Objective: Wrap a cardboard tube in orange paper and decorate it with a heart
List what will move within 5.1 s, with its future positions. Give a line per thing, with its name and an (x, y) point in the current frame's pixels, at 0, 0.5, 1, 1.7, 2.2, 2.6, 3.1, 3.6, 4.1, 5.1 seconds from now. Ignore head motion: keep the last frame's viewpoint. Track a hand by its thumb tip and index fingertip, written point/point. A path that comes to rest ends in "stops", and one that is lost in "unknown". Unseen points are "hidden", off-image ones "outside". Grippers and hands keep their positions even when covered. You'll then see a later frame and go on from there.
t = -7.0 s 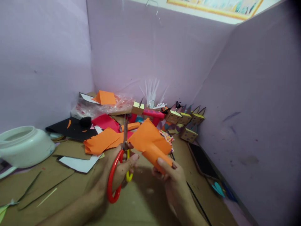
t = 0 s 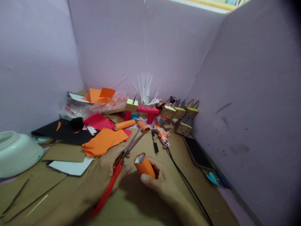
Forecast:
scissors with red and yellow handles: (122, 158) (129, 160) (131, 162) (130, 162) (121, 157) (126, 160) (131, 163) stops
orange paper-wrapped tube with pale lining: (145, 166) (154, 159) (152, 160) (152, 159) (151, 159) (155, 159) (155, 159) (155, 159) (154, 158) (152, 160)
left hand: (129, 164)/(130, 153) (119, 167)/(132, 152) (122, 166)/(132, 154) (124, 167)/(129, 166) (115, 161)/(125, 155) unknown
right hand: (140, 177)/(138, 167) (150, 167)/(146, 155) (145, 170)/(142, 154) (146, 167)/(144, 153) (152, 161)/(146, 150) (146, 165)/(149, 153) (149, 167)/(149, 153) (149, 165)/(148, 151) (149, 165)/(146, 152) (147, 166)/(146, 152)

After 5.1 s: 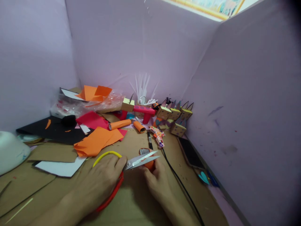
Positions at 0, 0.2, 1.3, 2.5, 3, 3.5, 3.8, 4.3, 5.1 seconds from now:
scissors with red and yellow handles: (127, 164) (123, 161) (122, 163) (123, 166) (124, 166) (125, 165) (126, 167) (117, 156) (98, 143)
orange paper-wrapped tube with pale lining: (147, 160) (151, 157) (151, 157) (154, 154) (153, 154) (153, 154) (153, 154) (151, 156) (160, 150)
left hand: (116, 169)/(124, 164) (115, 164)/(123, 156) (113, 163)/(123, 160) (114, 169)/(123, 165) (115, 169)/(125, 164) (117, 170)/(124, 166) (116, 173)/(123, 172) (111, 157)/(115, 152) (103, 146)/(96, 142)
right hand: (142, 166)/(141, 153) (143, 163)/(147, 150) (148, 163)/(144, 150) (149, 157)/(149, 147) (148, 159)/(149, 146) (149, 159)/(150, 146) (149, 158)/(151, 146) (146, 159)/(147, 150) (162, 150)/(160, 143)

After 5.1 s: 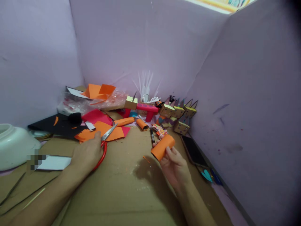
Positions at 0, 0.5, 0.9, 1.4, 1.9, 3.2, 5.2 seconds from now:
orange paper-wrapped tube with pale lining: (163, 147) (159, 147) (151, 152) (140, 159) (143, 167) (143, 166) (149, 163)
left hand: (107, 142)/(100, 138) (103, 143)/(100, 142) (138, 164)/(141, 151) (122, 161)/(134, 157) (126, 164)/(140, 162) (143, 173)/(144, 172) (139, 171)/(138, 178)
right hand: (165, 147)/(163, 140) (163, 147)/(157, 139) (155, 151)/(152, 143) (150, 161)/(145, 156) (143, 171)/(141, 161) (145, 166)/(146, 165) (144, 169)/(145, 164)

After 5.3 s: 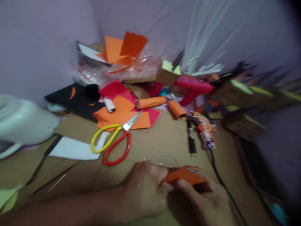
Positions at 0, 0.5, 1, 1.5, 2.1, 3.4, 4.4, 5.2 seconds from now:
orange paper-wrapped tube with pale lining: (185, 176) (179, 176) (181, 172) (185, 172) (184, 173) (183, 174) (185, 179) (185, 187)
left hand: (171, 183)/(166, 194) (173, 181)/(162, 189) (185, 183)/(173, 187) (188, 183)/(175, 183) (186, 182)/(176, 182) (198, 195)/(174, 184) (198, 200)/(174, 182) (185, 204)/(178, 190)
right hand: (178, 179)/(177, 172) (190, 173)/(183, 177) (190, 186)/(182, 181) (189, 183)/(184, 179) (189, 184)/(182, 178) (188, 185)/(178, 171) (191, 189)/(178, 166) (193, 217)/(182, 178)

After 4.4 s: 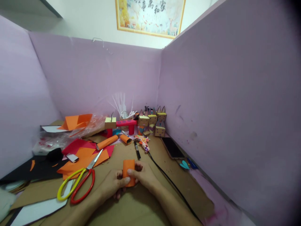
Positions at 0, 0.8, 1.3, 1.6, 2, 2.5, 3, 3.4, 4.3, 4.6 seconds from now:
orange paper-wrapped tube with pale lining: (129, 173) (127, 175) (128, 176) (127, 177) (129, 181) (123, 182) (126, 173) (120, 169) (113, 165) (128, 175)
short orange paper-wrapped tube: (125, 139) (125, 139) (125, 139) (125, 139) (125, 139) (125, 139) (125, 139) (125, 139) (124, 158) (133, 167)
left hand: (134, 177)/(130, 183) (130, 184)/(129, 183) (126, 187)/(127, 179) unknown
right hand: (126, 171)/(126, 170) (126, 181)/(124, 171) (121, 186)/(122, 174) (124, 183)/(122, 178) (127, 171)/(127, 170) (123, 176)/(125, 181) (125, 173)/(130, 178) (129, 153)/(131, 156) (123, 154)/(119, 151) (130, 179)/(127, 164)

